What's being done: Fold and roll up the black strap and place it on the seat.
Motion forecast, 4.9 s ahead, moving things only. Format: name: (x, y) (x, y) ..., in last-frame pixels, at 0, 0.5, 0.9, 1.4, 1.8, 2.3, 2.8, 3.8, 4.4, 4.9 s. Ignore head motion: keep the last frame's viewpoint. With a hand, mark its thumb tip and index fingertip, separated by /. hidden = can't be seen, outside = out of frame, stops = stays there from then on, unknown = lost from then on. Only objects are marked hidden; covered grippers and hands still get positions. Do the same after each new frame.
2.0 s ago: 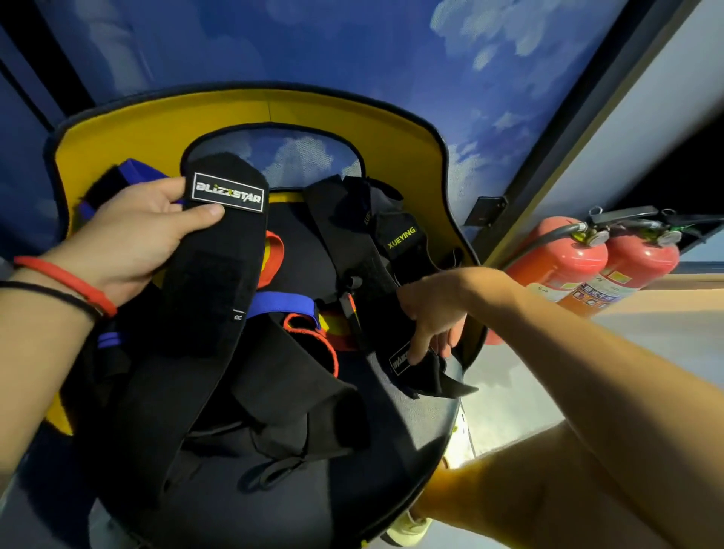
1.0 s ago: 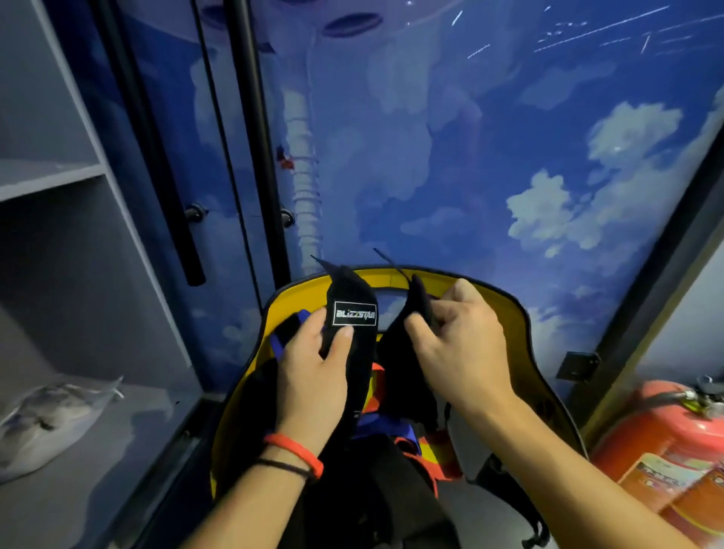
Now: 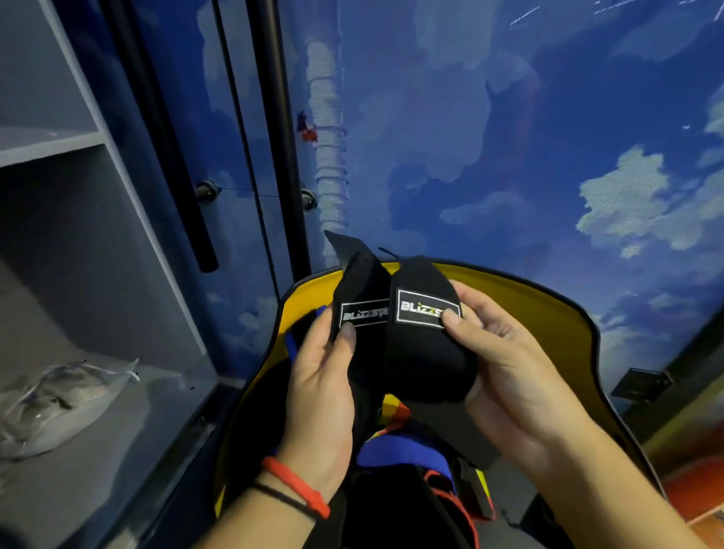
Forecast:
black Blizzstar strap: (428, 345) (412, 357) (411, 366) (408, 375) (409, 378) (478, 411) (539, 528) outside (644, 546) outside
second black Blizzstar strap: (364, 334) (365, 317) hidden hidden hidden hidden hidden hidden hidden hidden
left hand: (352, 323)/(347, 292) (373, 333)/(377, 301) (372, 339)/(382, 304) (385, 325)/(396, 295) (377, 310)/(390, 287) (414, 235)/(424, 207) (436, 220)/(462, 200) (544, 361)/(528, 358) (614, 411)/(590, 422) outside/(472, 525)
right hand: (441, 319)/(428, 283) (426, 312)/(431, 280) (422, 315)/(426, 282) (418, 313)/(429, 283) (450, 352)/(444, 363) (533, 330)/(513, 379) (572, 387)/(595, 413) (617, 323)/(581, 320) (683, 383)/(656, 422) (550, 409)/(548, 440)

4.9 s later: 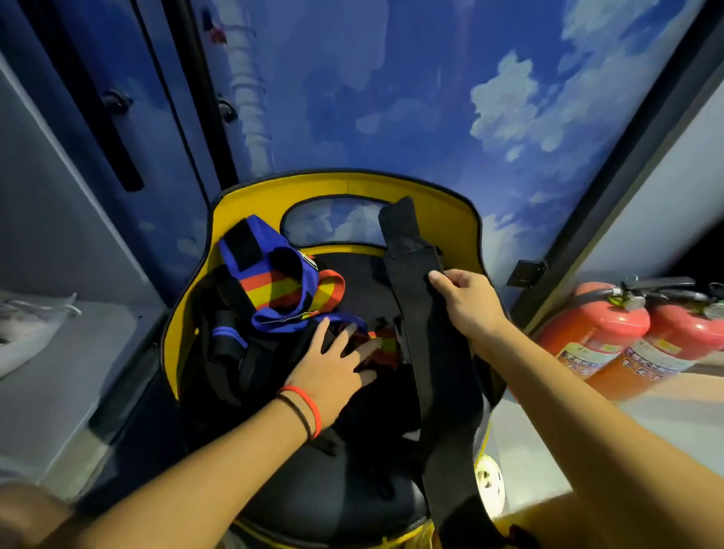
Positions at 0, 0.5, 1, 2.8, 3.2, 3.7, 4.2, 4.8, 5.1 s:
black Blizzstar strap: (439, 362) (406, 361) (366, 342) (386, 367) (386, 377) (382, 358) (384, 371) (387, 388) (385, 397)
blue, red and yellow striped strap: (277, 289) (267, 261) (261, 266) stops
black strap with thumb loop: (356, 402) (289, 362) hidden hidden (318, 327) stops
left hand: (344, 394)/(379, 364) (302, 312)/(325, 291) (353, 266)/(345, 276) (354, 299)/(349, 293) (389, 320)/(397, 326) (396, 402)/(386, 371) (381, 404)/(380, 371) (396, 531)/(387, 511) (373, 540)/(369, 520)
right hand: (427, 266)/(430, 294) (401, 285)/(398, 299) (375, 271)/(372, 292) (406, 364)/(404, 376) (398, 382)/(402, 397) (393, 461)/(409, 433) (385, 516)/(393, 511) (400, 518)/(385, 499) (395, 533)/(394, 503)

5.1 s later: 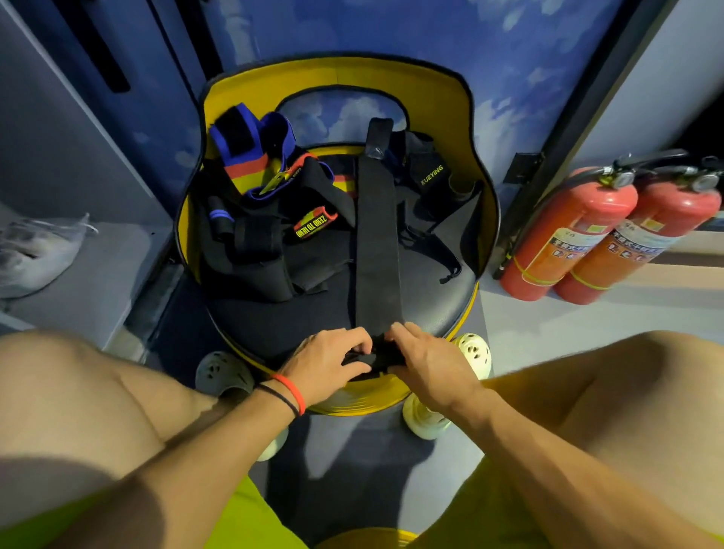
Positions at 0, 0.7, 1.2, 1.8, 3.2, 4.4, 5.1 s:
black Blizzstar strap: (378, 260) (376, 257) (375, 259) (377, 252) (377, 237) (382, 257) (382, 250)
left hand: (370, 366)/(366, 352) (368, 355)/(365, 347) (368, 370)/(366, 345) (367, 345)/(367, 333) (367, 298)/(356, 293) (370, 306)/(360, 309) (367, 282)/(360, 281)
right hand: (388, 363)/(388, 343) (389, 369)/(389, 349) (393, 362)/(397, 351) (394, 352)/(397, 343) (390, 300)/(398, 302) (393, 307)/(412, 321) (395, 320)/(396, 286)

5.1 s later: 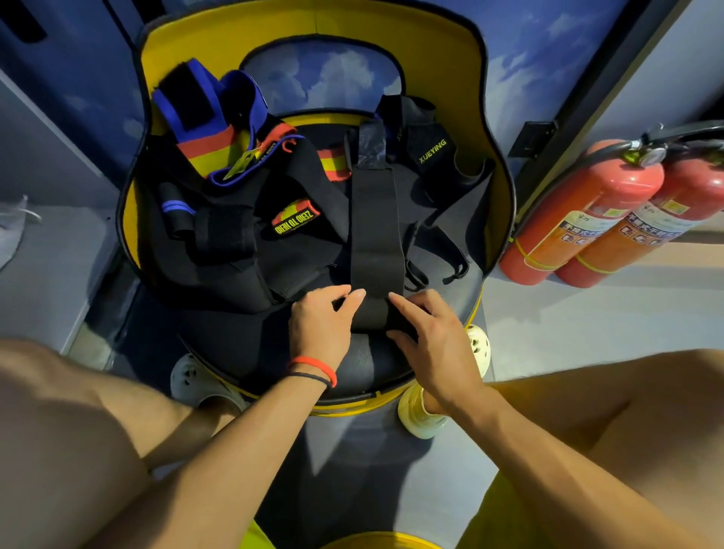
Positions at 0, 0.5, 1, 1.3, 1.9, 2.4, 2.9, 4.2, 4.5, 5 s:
black Blizzstar strap: (377, 249) (374, 265) (377, 268) (377, 271) (369, 272) (372, 284) (369, 277) (368, 298) (368, 301) (370, 285)
left hand: (360, 288)/(350, 285) (363, 315)/(330, 342) (365, 301)/(345, 300) (362, 285)/(352, 296) (361, 298)/(348, 322) (362, 307)/(351, 294) (354, 288)/(346, 287) (359, 293)/(347, 309) (361, 262)/(336, 298) (347, 269)/(349, 267)
right hand: (393, 332)/(394, 292) (386, 323)/(391, 317) (388, 304)/(406, 309) (380, 335)/(395, 304) (385, 307)/(395, 283) (383, 301)/(398, 322) (381, 309)/(384, 292) (367, 354)/(373, 316) (375, 361)/(373, 326) (374, 329)/(373, 291)

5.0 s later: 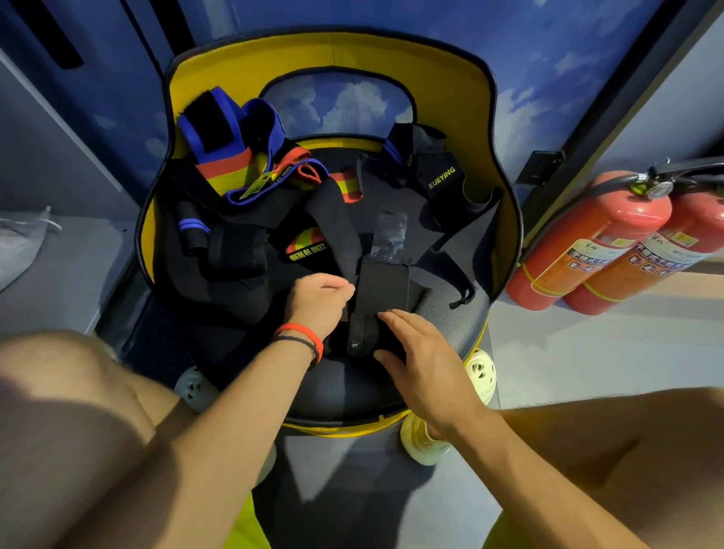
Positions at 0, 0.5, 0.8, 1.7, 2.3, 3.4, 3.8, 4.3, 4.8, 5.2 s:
black Blizzstar strap: (377, 308) (375, 303) (371, 331) (375, 317) (367, 323) (348, 288) (349, 263) (419, 303) (404, 305) (390, 309)
left hand: (355, 291)/(357, 289) (363, 327)/(349, 298) (365, 350)/(363, 323) (365, 308)/(357, 312) (365, 315)/(347, 288) (343, 298)/(337, 247) (358, 298)/(342, 239) (432, 356)/(441, 315) (403, 313)/(375, 287) (389, 338)/(369, 300)
right hand: (379, 352)/(380, 314) (374, 316)/(389, 298) (374, 335)/(388, 329) (372, 349)/(379, 293) (379, 350)/(369, 290) (381, 312)/(371, 274) (391, 305)/(380, 280) (425, 286)/(398, 256) (370, 338)/(426, 224) (352, 349)/(422, 230)

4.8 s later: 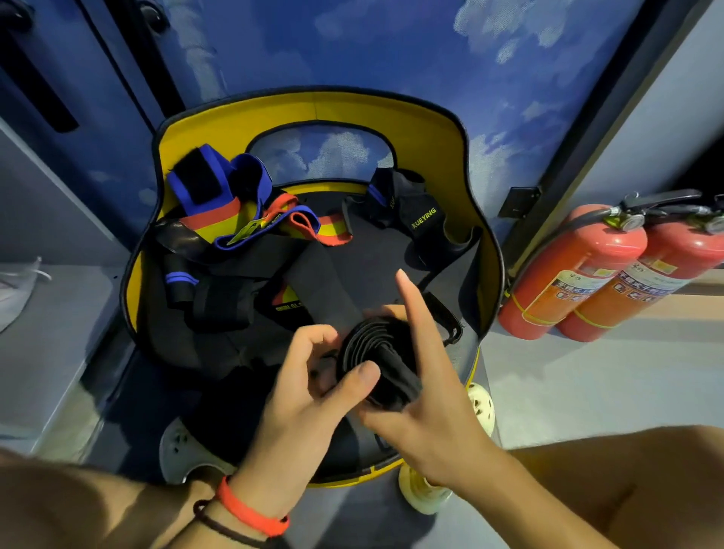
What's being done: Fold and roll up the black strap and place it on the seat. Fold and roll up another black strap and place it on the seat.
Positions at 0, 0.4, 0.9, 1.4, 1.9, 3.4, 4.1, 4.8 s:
black Blizzstar strap: (382, 360) (369, 364) (361, 389) (349, 386) (364, 363) (435, 233) (478, 199) (448, 247)
black Xueying strap: (424, 222) (424, 222) (424, 222) (424, 222) (424, 222) (424, 222) (423, 223) (379, 231)
left hand: (380, 372)/(355, 340) (367, 397)/(350, 353) (354, 402)/(357, 376) (364, 400)/(353, 367) (354, 346)/(364, 350) (424, 285)/(403, 248) (434, 280)/(432, 255) (322, 275)/(323, 261)
right hand: (351, 395)/(401, 278) (333, 407)/(399, 282) (318, 454)/(351, 337) (318, 449)/(358, 298) (317, 412)/(358, 334) (419, 239)/(443, 225) (448, 199)/(483, 188) (444, 265)/(460, 219)

